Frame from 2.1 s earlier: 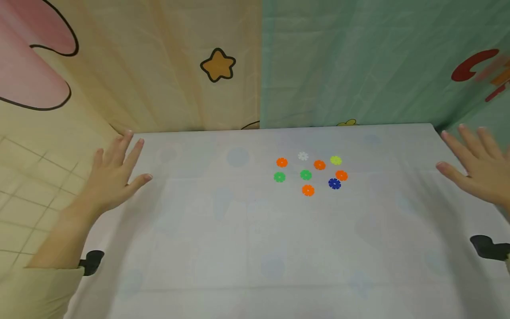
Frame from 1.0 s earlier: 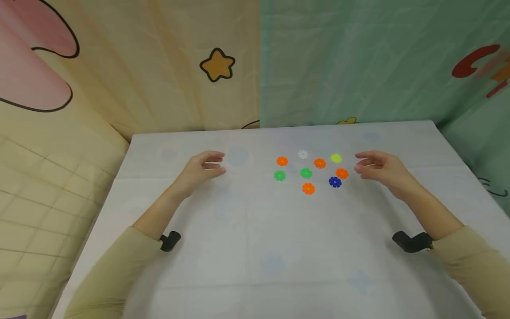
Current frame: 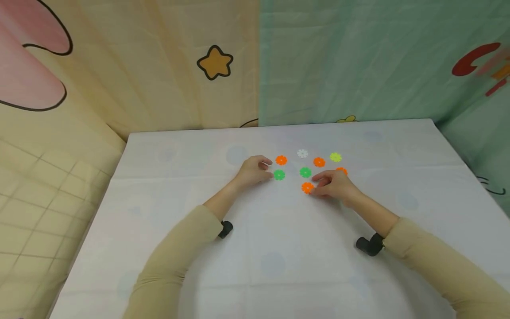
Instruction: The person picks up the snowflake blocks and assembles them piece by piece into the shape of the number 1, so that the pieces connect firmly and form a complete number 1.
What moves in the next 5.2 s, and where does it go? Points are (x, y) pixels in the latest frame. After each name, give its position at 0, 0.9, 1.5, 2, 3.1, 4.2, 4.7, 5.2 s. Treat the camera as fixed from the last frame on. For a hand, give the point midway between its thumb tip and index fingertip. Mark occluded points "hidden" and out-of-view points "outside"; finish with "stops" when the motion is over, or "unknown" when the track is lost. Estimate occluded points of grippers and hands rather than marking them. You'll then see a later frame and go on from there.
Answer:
green snowflake block: (279, 175) (279, 174) (281, 176) (281, 181) (272, 194) (268, 195) stops
orange snowflake block: (308, 188) (307, 186) (306, 189) (305, 188) (284, 188) (276, 189) stops
left hand: (272, 170) (278, 175) (281, 174) (281, 180) (270, 192) (267, 193) stops
right hand: (312, 187) (308, 189) (310, 188) (308, 186) (283, 188) (277, 190) stops

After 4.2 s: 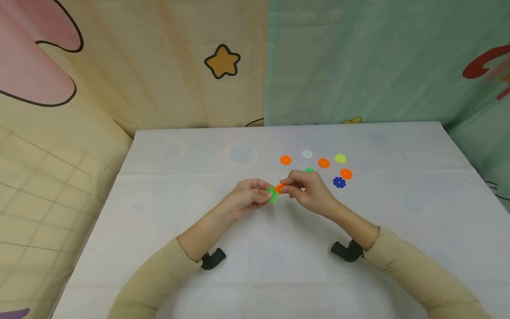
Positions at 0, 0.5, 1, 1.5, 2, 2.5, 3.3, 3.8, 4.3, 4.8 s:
green snowflake block: (273, 195) (274, 196) (272, 196) (271, 200) (272, 205) (276, 208) (272, 203) (269, 201) stops
orange snowflake block: (280, 189) (279, 191) (277, 189) (277, 191) (277, 195) (278, 195) (274, 189) (270, 188) stops
right hand: (281, 190) (280, 191) (279, 191) (281, 191) (277, 193) (277, 193) (301, 189) (328, 181) (343, 180) (344, 182)

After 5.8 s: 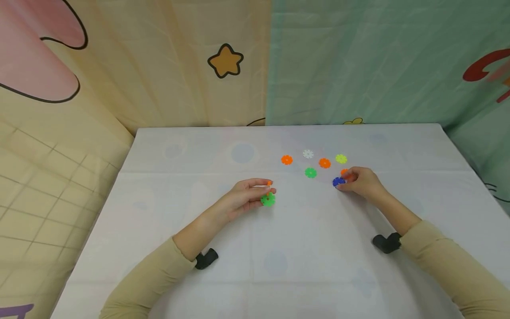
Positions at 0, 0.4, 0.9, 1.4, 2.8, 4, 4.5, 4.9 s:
orange snowflake block: (269, 185) (270, 184) (272, 186) (275, 188) (275, 196) (277, 191) (274, 193) (274, 196)
blue snowflake block: (339, 182) (336, 182) (320, 178) (297, 179) (278, 186) (278, 180) (276, 182) (277, 185)
left hand: (268, 187) (268, 187) (270, 188) (274, 191) (276, 197) (278, 188) (272, 185) (274, 186)
right hand: (341, 183) (337, 182) (319, 177) (297, 178) (279, 185) (280, 179) (277, 181) (276, 183)

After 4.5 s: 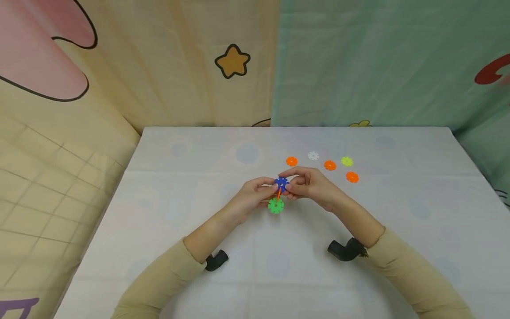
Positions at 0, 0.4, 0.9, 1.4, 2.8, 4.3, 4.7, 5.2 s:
green snowflake block: (276, 206) (276, 208) (277, 208) (271, 206) (265, 202) (275, 205) (274, 206) (272, 209)
orange snowflake block: (279, 195) (279, 198) (280, 197) (274, 196) (269, 192) (279, 195) (279, 195) (276, 199)
orange snowflake block: (352, 177) (352, 177) (352, 177) (352, 177) (353, 176) (291, 174) (291, 174) (285, 179)
right hand: (282, 183) (281, 185) (288, 184) (315, 183) (351, 177) (291, 172) (289, 173) (286, 177)

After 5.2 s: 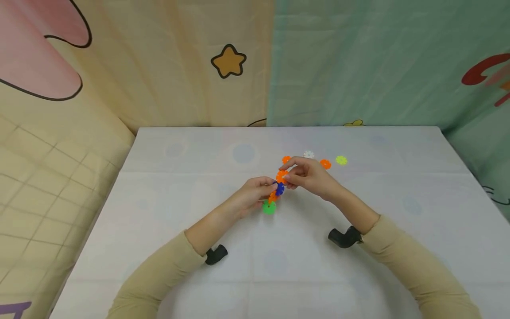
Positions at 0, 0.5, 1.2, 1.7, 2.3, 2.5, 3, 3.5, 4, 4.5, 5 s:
green snowflake block: (269, 207) (268, 209) (265, 209) (263, 210) (264, 212) (263, 212) (263, 216) (268, 224) (267, 222) stops
orange snowflake block: (273, 198) (272, 199) (270, 200) (268, 199) (269, 200) (269, 201) (268, 206) stops
blue snowflake block: (279, 189) (277, 191) (277, 192) (275, 190) (276, 192) (277, 193) (276, 197) (276, 202) (275, 201) stops
orange snowflake block: (282, 177) (279, 180) (280, 179) (278, 178) (278, 182) (279, 182) (280, 186) (281, 192) (281, 190) (276, 186) (277, 185)
right hand: (282, 175) (279, 178) (280, 178) (278, 177) (278, 181) (280, 182) (281, 185) (279, 188) (295, 179) (328, 162) (345, 155)

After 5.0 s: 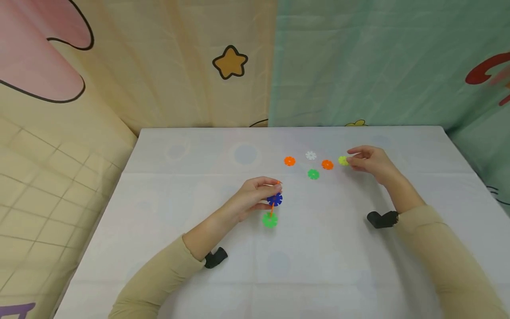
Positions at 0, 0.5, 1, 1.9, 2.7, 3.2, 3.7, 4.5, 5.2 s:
yellow snowflake block: (344, 160) (344, 160) (344, 159) (339, 154) (300, 162) (285, 172) (285, 174) stops
right hand: (347, 155) (345, 157) (344, 159) (339, 151) (300, 160) (283, 171) stops

